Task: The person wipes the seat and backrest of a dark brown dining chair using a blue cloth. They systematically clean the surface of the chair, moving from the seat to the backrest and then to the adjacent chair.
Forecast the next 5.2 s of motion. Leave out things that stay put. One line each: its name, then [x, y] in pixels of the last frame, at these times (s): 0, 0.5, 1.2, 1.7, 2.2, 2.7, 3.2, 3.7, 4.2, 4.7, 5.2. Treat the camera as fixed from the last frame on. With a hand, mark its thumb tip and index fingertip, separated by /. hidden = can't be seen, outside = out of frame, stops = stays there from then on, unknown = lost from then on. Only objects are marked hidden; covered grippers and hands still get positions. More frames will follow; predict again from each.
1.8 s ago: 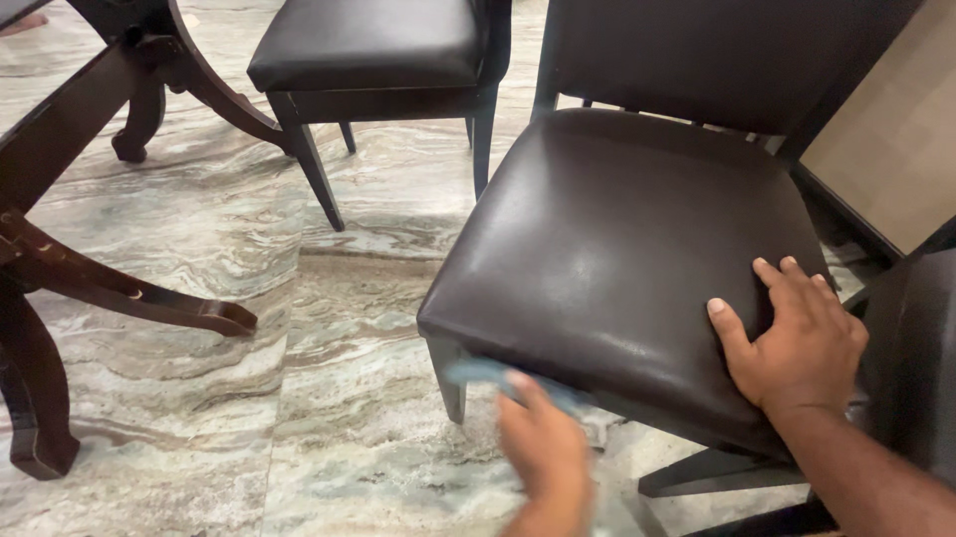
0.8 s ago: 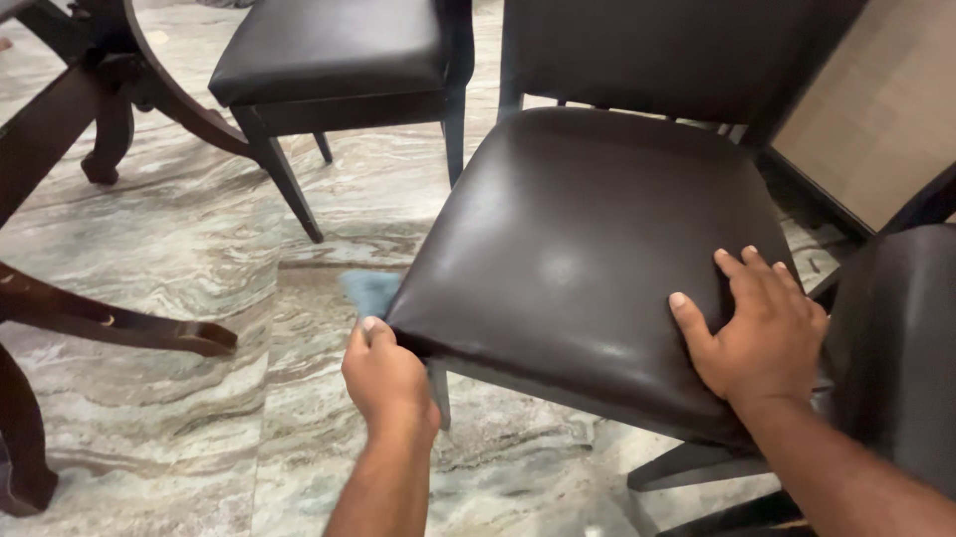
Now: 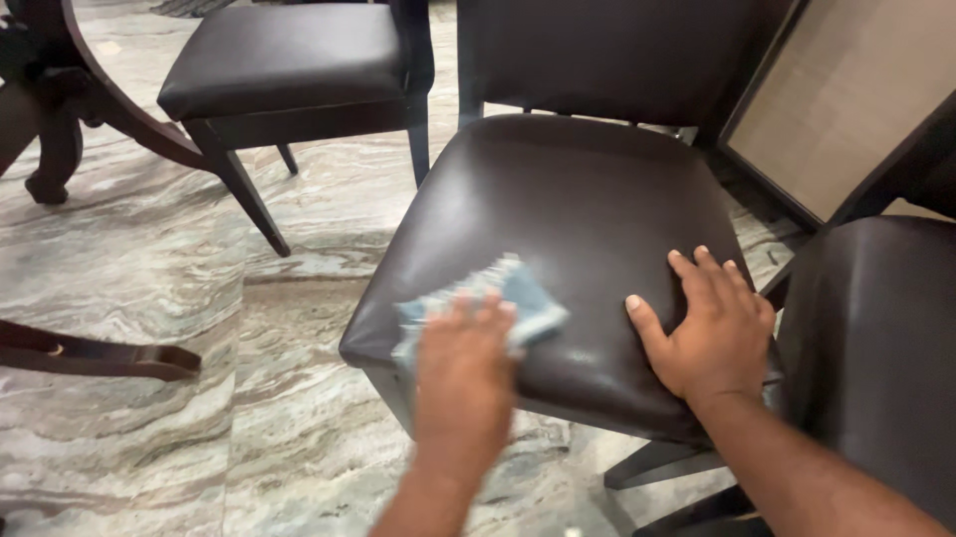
blue fringed cloth: [481, 310] [599, 309] [605, 278] [694, 313] [688, 266] [695, 292] [681, 226] [617, 174] [494, 198] [640, 143] [614, 141]
left hand: [513, 352]/[505, 307] [538, 251]/[527, 197] [519, 261]/[498, 212] [519, 273]/[496, 220] [516, 276]/[493, 224] [518, 272]/[495, 220] [521, 272]/[497, 219] [519, 283]/[494, 225] [515, 291]/[480, 231] [511, 294]/[485, 234] [515, 293]/[489, 232]
right hand: [633, 304]/[677, 256] [652, 325]/[674, 261] [550, 304]/[557, 238] [628, 326]/[650, 258] [623, 273]/[649, 219] [630, 294]/[657, 237] [619, 224]/[649, 184] [558, 168]/[583, 135] [452, 205]/[442, 187] [593, 140]/[626, 128] [574, 159]/[599, 125]

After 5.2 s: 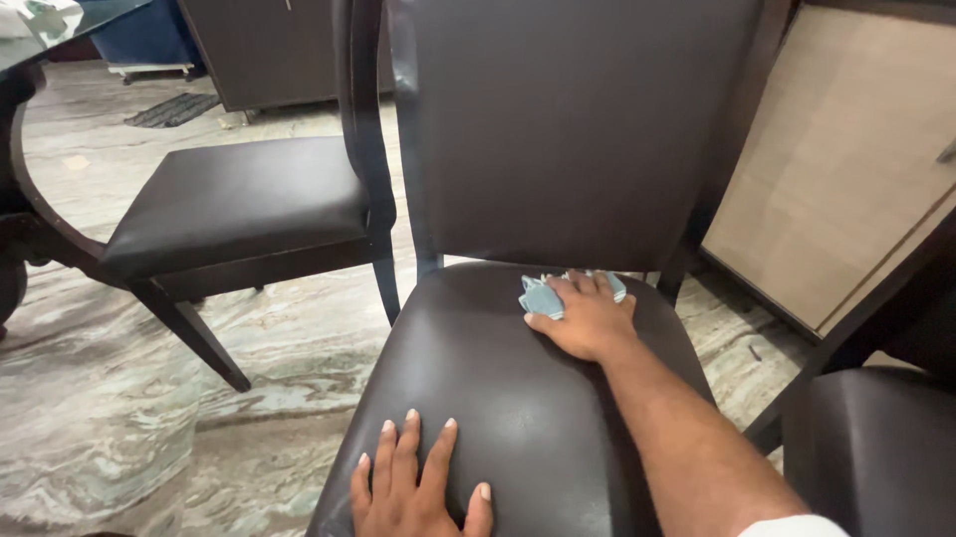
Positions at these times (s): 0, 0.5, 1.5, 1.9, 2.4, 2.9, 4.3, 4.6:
blue fringed cloth: [572, 295] [594, 286] [635, 344] [595, 373] [644, 407] [605, 377] [613, 331] [633, 338]
right hand: [534, 319]/[556, 277] [587, 299]/[608, 273] [608, 367]/[632, 324] [555, 419]/[571, 352] [628, 462]/[634, 379] [587, 419]/[590, 359] [596, 351]/[604, 307] [603, 354]/[614, 314]

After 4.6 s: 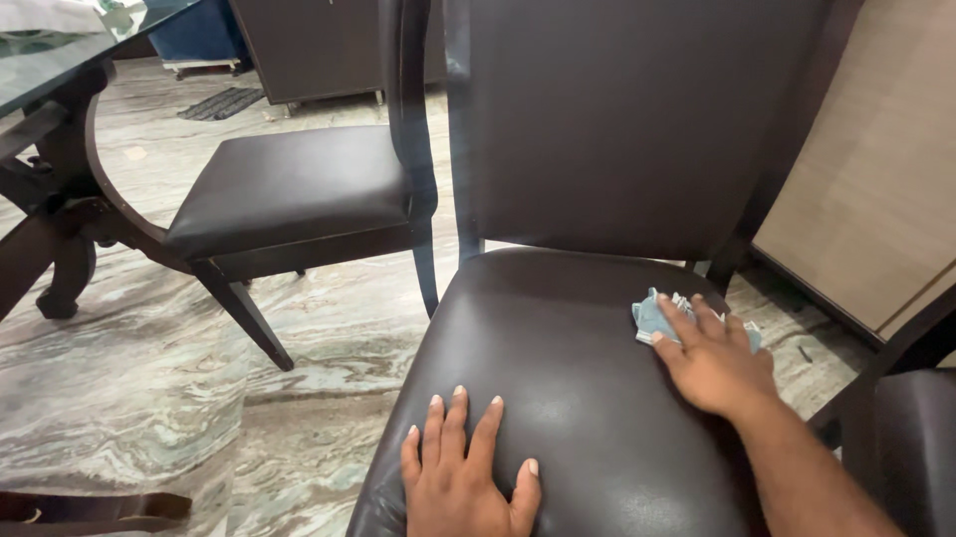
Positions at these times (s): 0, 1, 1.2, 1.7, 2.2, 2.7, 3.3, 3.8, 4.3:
blue fringed cloth: [687, 324] [581, 386] [581, 386] [589, 373] [454, 369] [451, 393] [462, 361] [532, 433] [527, 405]
left hand: [527, 466]/[490, 401] [529, 456]/[490, 396] [534, 459]/[490, 392] [628, 402]/[594, 331] [511, 396]/[462, 336] [530, 440]/[464, 370] [512, 378]/[468, 351] [622, 506]/[548, 402] [581, 383]/[533, 329]
right hand: [655, 338]/[667, 299] [635, 488]/[685, 414] stops

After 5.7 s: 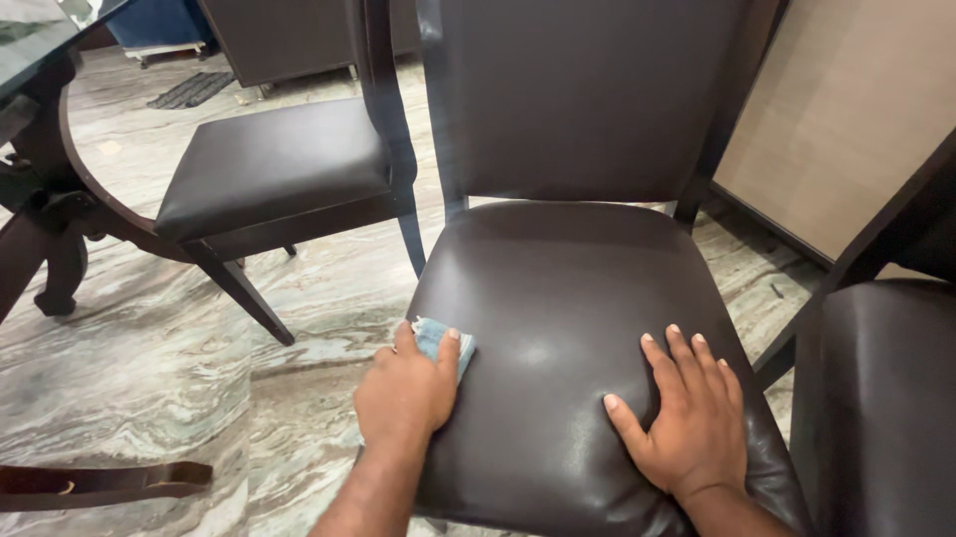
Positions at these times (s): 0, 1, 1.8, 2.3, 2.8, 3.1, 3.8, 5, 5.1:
blue fringed cloth: [430, 355] [470, 289] [392, 384] [448, 397] [484, 332] [540, 329] [585, 352] [668, 268] [665, 264]
left hand: [451, 336]/[400, 327] [494, 264]/[454, 246] [405, 349]/[407, 357] [499, 376]/[430, 335] [537, 311]/[478, 276] [595, 314]/[534, 270] [511, 330]/[458, 277] [462, 374]/[421, 322] [461, 375]/[420, 323]
right hand: [612, 396]/[653, 336] [613, 396]/[649, 335] [614, 396]/[652, 336] [614, 397]/[653, 337] [614, 398]/[655, 337] [614, 400]/[654, 336] [616, 402]/[661, 341] [647, 258]/[688, 234] [644, 259]/[685, 236]

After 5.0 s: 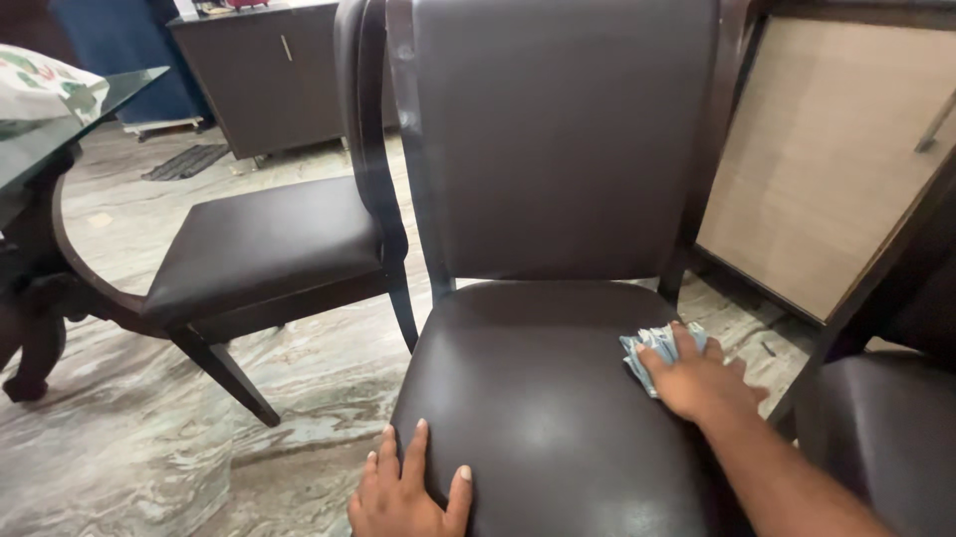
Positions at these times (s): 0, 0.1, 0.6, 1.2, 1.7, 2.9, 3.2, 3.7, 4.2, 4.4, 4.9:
blue fringed cloth: [663, 357] [660, 353] [569, 399] [579, 358] [578, 352] [577, 327] [579, 306] [570, 289] [594, 314] [600, 315] [597, 300]
left hand: [462, 478]/[418, 421] [460, 478]/[417, 422] [459, 480]/[419, 427] [464, 477]/[423, 431] [509, 421]/[489, 391] [491, 356]/[464, 321] [493, 365]/[465, 326] stops
right hand: [642, 348]/[679, 320] [638, 349]/[677, 323] [542, 408]/[559, 357] [553, 356]/[588, 321] [561, 355]/[585, 334] [549, 354]/[584, 317] [540, 319]/[573, 292] [537, 297]/[575, 289] [576, 323]/[608, 304] [582, 311]/[603, 287] [581, 284]/[594, 298]

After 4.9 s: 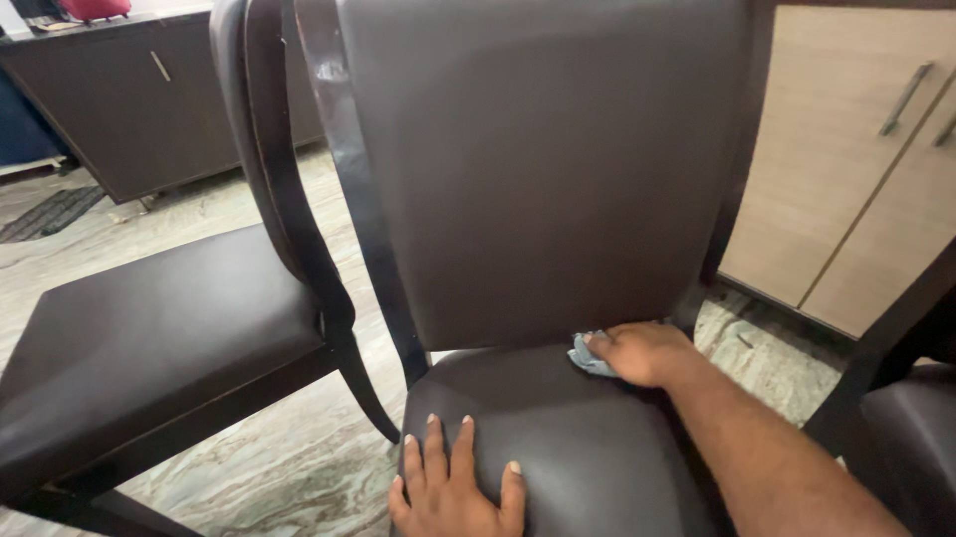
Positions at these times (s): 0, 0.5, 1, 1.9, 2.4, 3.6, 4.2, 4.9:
blue fringed cloth: [612, 354] [625, 362] [630, 363] [638, 359] [636, 357] [627, 378] [616, 367] [626, 364]
right hand: [592, 337]/[602, 345] [592, 374]/[615, 334] [575, 402]/[599, 341] [567, 382]/[589, 334] [526, 420]/[557, 350] [598, 380]/[623, 342] [556, 347]/[598, 351] [560, 432]/[571, 365]

